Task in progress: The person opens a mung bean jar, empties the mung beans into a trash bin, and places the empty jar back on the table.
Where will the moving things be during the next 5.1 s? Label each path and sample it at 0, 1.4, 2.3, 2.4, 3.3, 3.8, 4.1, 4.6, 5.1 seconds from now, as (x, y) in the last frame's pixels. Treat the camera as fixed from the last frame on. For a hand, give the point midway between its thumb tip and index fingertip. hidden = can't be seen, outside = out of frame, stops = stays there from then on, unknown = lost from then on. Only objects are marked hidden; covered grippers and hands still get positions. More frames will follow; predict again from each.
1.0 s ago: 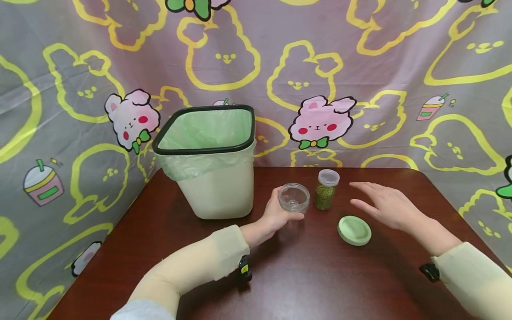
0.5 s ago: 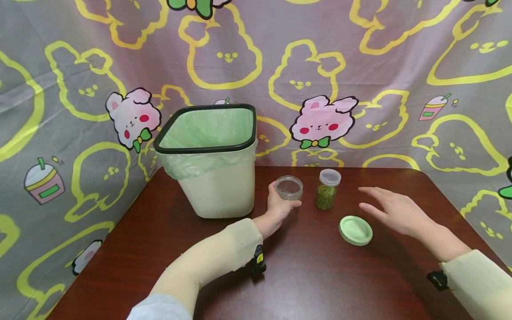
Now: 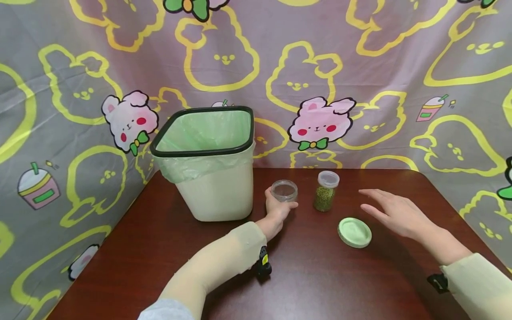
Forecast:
clear jar of mung beans: (325, 193) (325, 193) (325, 193) (325, 193) (325, 193) (325, 193) (329, 187) (338, 177) (346, 180)
translucent jar lid: (328, 179) (328, 179) (328, 179) (328, 179) (328, 178) (327, 177) (329, 171) (333, 163) (333, 167)
left hand: (286, 196) (296, 182) (287, 191) (285, 194) (277, 208) (279, 202) (283, 192) (291, 181) (303, 174)
right hand: (361, 200) (361, 193) (346, 187) (342, 189) (323, 196) (321, 195) (325, 191) (337, 185) (349, 193)

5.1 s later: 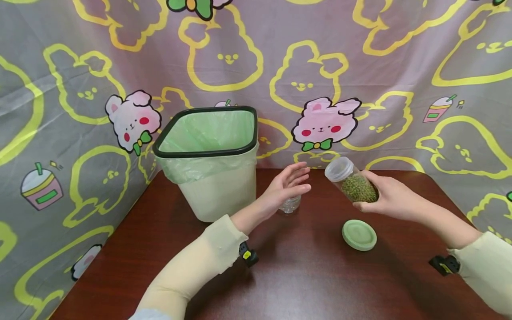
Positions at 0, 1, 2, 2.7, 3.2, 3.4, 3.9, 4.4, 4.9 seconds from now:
clear jar of mung beans: (352, 182) (341, 190) (335, 199) stops
translucent jar lid: (338, 169) (320, 179) (313, 189) (311, 190) stops
left hand: (307, 175) (317, 179) (315, 191) (315, 193) (313, 194) (312, 194) (314, 188) (313, 193) (310, 188)
right hand: (355, 195) (343, 200) (335, 207) stops

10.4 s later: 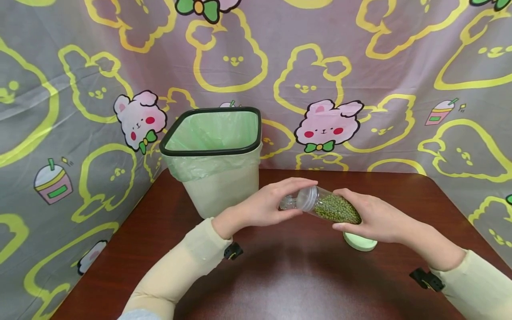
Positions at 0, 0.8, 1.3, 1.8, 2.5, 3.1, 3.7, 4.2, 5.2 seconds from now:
translucent jar lid: (307, 198) (306, 197) (307, 198) (305, 198) (305, 198) (305, 199) (305, 198) (304, 200) (284, 202)
left hand: (310, 199) (309, 197) (308, 199) (309, 199) (306, 200) (308, 200) (306, 198) (307, 201) (288, 202)

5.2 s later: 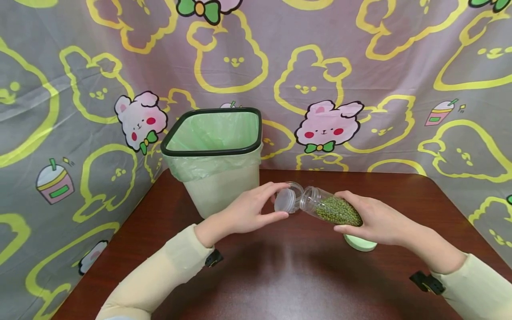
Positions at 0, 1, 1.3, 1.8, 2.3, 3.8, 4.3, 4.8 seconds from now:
clear jar of mung beans: (330, 207) (329, 207) (330, 207) (328, 207) (328, 207) (324, 205) (313, 190) (301, 168)
translucent jar lid: (285, 202) (264, 241) stops
left hand: (289, 202) (265, 244) (263, 245) (263, 245) (259, 231) (195, 135) (195, 136) unknown
right hand: (333, 214) (332, 214) (332, 215) (330, 215) (331, 214) (327, 212) (315, 198) (305, 174)

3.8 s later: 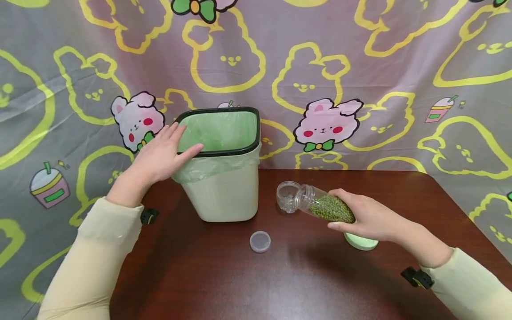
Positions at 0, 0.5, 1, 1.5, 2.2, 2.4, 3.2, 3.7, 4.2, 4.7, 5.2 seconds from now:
clear jar of mung beans: (324, 204) (313, 189) (300, 167) (291, 135) (260, 100) (247, 96) (229, 90) (219, 78) (225, 94) (228, 99) (230, 100)
right hand: (327, 212) (315, 197) (304, 173) (296, 143) (266, 109) (253, 103) (235, 95) (228, 80) (235, 93) (239, 97) (242, 97)

